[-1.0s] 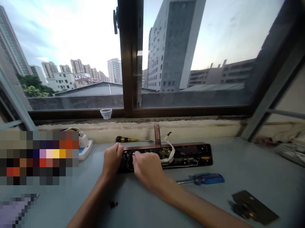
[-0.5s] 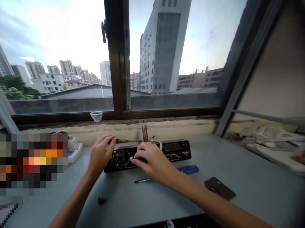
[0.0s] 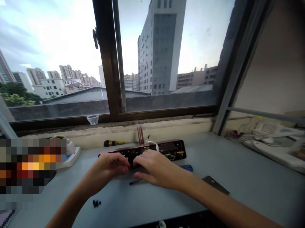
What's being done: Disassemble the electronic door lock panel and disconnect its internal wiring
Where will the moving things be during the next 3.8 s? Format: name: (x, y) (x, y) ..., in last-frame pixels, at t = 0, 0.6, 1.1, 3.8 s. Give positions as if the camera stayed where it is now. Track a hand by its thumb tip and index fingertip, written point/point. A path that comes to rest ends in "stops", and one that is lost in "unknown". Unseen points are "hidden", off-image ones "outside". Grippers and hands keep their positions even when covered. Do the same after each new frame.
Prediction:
thick white-wrapped cable harness: (156, 146) (187, 215) (157, 225) (157, 225)
right hand: (137, 171)/(138, 166) (195, 220)/(194, 214) (156, 174)/(156, 179) (114, 162)/(114, 159)

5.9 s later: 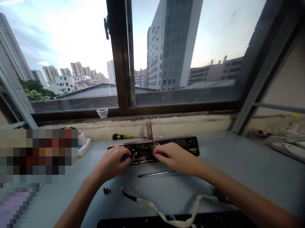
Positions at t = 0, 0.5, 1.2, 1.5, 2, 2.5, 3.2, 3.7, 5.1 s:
short dark cable: (133, 156) hidden hidden hidden hidden hidden hidden (132, 206) (132, 206)
left hand: (129, 158)/(131, 160) (135, 154)/(132, 162) (135, 153)/(132, 161) (136, 152)/(133, 160) (136, 152)/(132, 160) (153, 181)/(146, 191) (153, 207)/(150, 215) (118, 153)/(120, 150) (120, 159)/(117, 145)
right hand: (157, 156)/(157, 161) (173, 149)/(171, 154) (174, 145)/(167, 139) (174, 145)/(167, 139) (174, 146)/(168, 138) stops

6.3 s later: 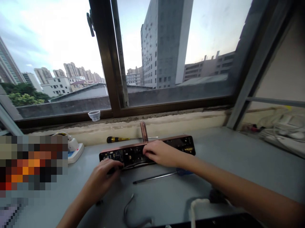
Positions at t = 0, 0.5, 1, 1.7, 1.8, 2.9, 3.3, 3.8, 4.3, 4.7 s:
thin grey cable: (133, 165) (133, 167) (131, 168) (130, 168) (130, 168) (148, 206) (141, 215) (136, 216) stops
left hand: (118, 170)/(123, 167) (122, 171)/(125, 172) (122, 172)/(126, 174) (120, 173)/(125, 173) (120, 173)/(125, 173) (130, 207)/(134, 214) (126, 203)/(127, 205) (110, 162)/(103, 146) (112, 162)/(109, 152) (112, 162)/(108, 153)
right hand: (146, 155)/(145, 157) (145, 163)/(144, 164) (141, 169)/(142, 166) (141, 166)/(144, 166) (141, 167)/(143, 167) (174, 208)/(173, 213) (166, 209)/(166, 208) unknown

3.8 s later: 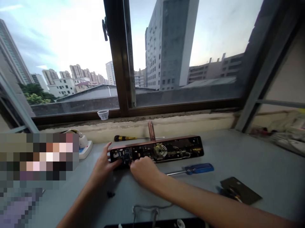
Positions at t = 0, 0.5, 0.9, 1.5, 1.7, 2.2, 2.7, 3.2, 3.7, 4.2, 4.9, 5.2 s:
thin white wire with connector: (172, 158) (169, 159) (168, 159) (165, 169) (162, 172) (166, 177) stops
left hand: (120, 158)/(112, 143) (122, 158)/(118, 149) (121, 158)/(118, 149) (121, 157)/(115, 146) (120, 154)/(112, 146) (116, 152)/(111, 147) (100, 147)/(100, 146) (107, 155)/(107, 156) (106, 155)/(107, 155) (107, 156)/(107, 156) (109, 158)/(109, 159) (110, 158)/(110, 159)

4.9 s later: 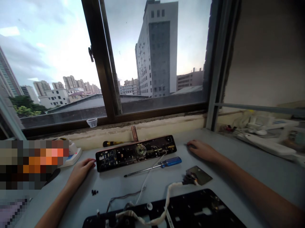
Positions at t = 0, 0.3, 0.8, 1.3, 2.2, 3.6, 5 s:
thin white wire with connector: (146, 175) (146, 175) (146, 175) (146, 175) (146, 175) (160, 160) (146, 190)
left hand: (96, 161)/(97, 162) (96, 161)/(97, 163) (96, 161)/(97, 163) (96, 161)/(97, 163) (97, 161)/(98, 163) (95, 157)/(96, 156) (91, 152)/(94, 151)
right hand: (189, 148)/(187, 146) (189, 148)/(187, 146) (188, 148)/(187, 146) (190, 148)/(187, 146) (190, 148)/(187, 146) (123, 189)/(126, 193) (130, 172)/(125, 175)

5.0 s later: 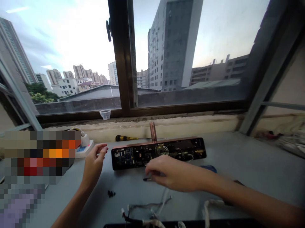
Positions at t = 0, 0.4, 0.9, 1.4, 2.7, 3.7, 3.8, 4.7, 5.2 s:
thin white wire with connector: (165, 195) (182, 167) (185, 163) (188, 157) (183, 169) (180, 168) (180, 168) (179, 168) (177, 167)
left hand: (107, 148)/(108, 146) (110, 149)/(110, 147) (108, 149)/(109, 147) (108, 149)/(110, 148) (130, 161)/(132, 157) (125, 156)/(119, 146) (125, 157)/(120, 146) (125, 157)/(120, 147) (126, 157)/(121, 150)
right hand: (155, 179)/(148, 181) (167, 220)/(158, 214) (148, 189)/(149, 190) (144, 149)/(147, 158) (139, 163)/(137, 166) (137, 164)/(138, 168) (137, 165)/(138, 169) (136, 165)/(138, 170) (135, 165)/(136, 169)

